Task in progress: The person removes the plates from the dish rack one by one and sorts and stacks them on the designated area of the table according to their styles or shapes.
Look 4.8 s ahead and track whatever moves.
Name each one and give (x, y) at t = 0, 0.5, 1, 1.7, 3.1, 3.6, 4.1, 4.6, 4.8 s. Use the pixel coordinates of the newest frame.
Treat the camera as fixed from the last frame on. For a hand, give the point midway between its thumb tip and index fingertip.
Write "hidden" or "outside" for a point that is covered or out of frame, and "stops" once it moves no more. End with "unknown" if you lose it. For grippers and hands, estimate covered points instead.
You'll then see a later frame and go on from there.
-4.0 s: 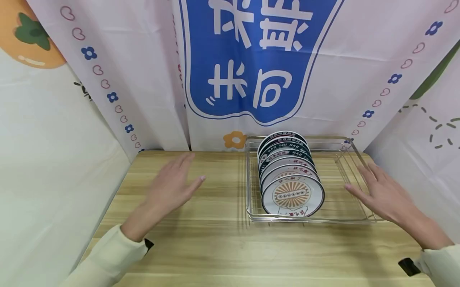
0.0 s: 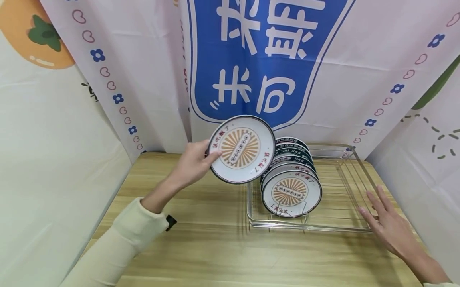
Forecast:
white plate with orange sunburst: (241, 149) (211, 149) (213, 164) (221, 171) (223, 174) (215, 173) stops
left hand: (216, 151) (189, 151) (195, 167) (203, 173) (199, 181) (192, 174) (223, 162) (265, 174) (273, 174)

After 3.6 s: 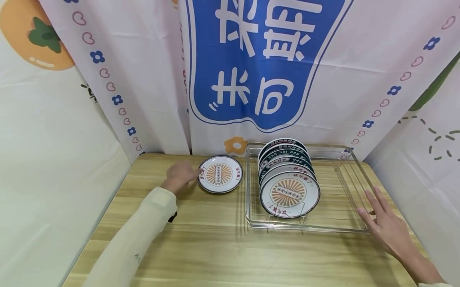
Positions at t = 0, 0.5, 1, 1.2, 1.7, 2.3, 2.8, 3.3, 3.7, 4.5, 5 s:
white plate with orange sunburst: (289, 194) (289, 194) (289, 194) (289, 194) (289, 194) (290, 194) (290, 194) (289, 194) (287, 191) (278, 166) (238, 134)
left hand: (191, 175) (221, 163) (264, 175) (271, 175) (270, 184) (274, 182) (270, 188) (266, 190) (264, 189) (254, 162) (215, 140)

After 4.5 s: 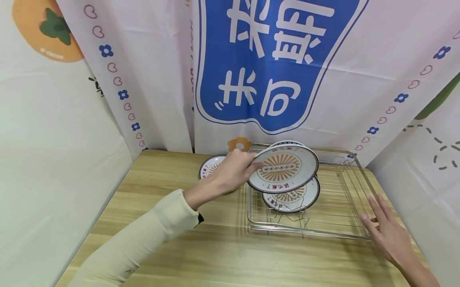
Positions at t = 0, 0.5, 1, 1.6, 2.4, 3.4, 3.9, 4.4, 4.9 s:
white plate with orange sunburst: (282, 168) (243, 134) (216, 142) (212, 164) (216, 171) (219, 172) stops
left hand: (259, 163) (220, 139) (196, 147) (193, 167) (198, 172) (197, 176) (199, 180) (199, 181) (196, 177)

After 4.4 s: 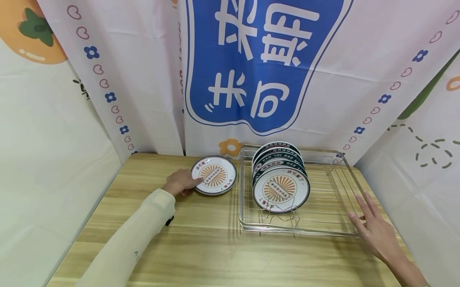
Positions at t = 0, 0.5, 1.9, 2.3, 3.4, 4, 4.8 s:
white plate with orange sunburst: (281, 189) (281, 189) (281, 189) (281, 189) (280, 189) (280, 184) (264, 163)
left hand: (190, 184) (187, 180) (244, 169) (257, 178) (263, 180) (260, 174) (243, 156)

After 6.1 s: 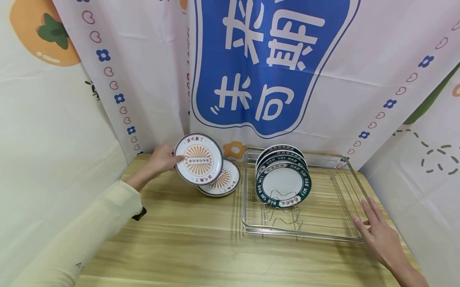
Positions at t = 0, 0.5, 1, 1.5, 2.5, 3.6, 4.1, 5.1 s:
white plate with orange sunburst: (198, 159) (202, 169) (205, 173) (208, 175) (214, 177) stops
left hand: (177, 160) (182, 169) (185, 174) (186, 176) (191, 178) (192, 174) (203, 160) (263, 170)

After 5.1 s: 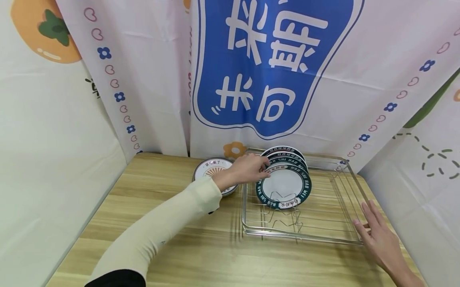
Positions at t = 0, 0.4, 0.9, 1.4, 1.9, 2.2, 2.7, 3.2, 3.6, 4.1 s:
white plate with green lettered rim: (283, 186) (283, 186) (284, 186) (284, 186) (283, 183) (285, 177) (274, 162) (233, 144) (196, 138) (165, 145)
left hand: (264, 171) (268, 176) (267, 178) (265, 177) (264, 175) (264, 170) (251, 159) (207, 146) (173, 140) (144, 150)

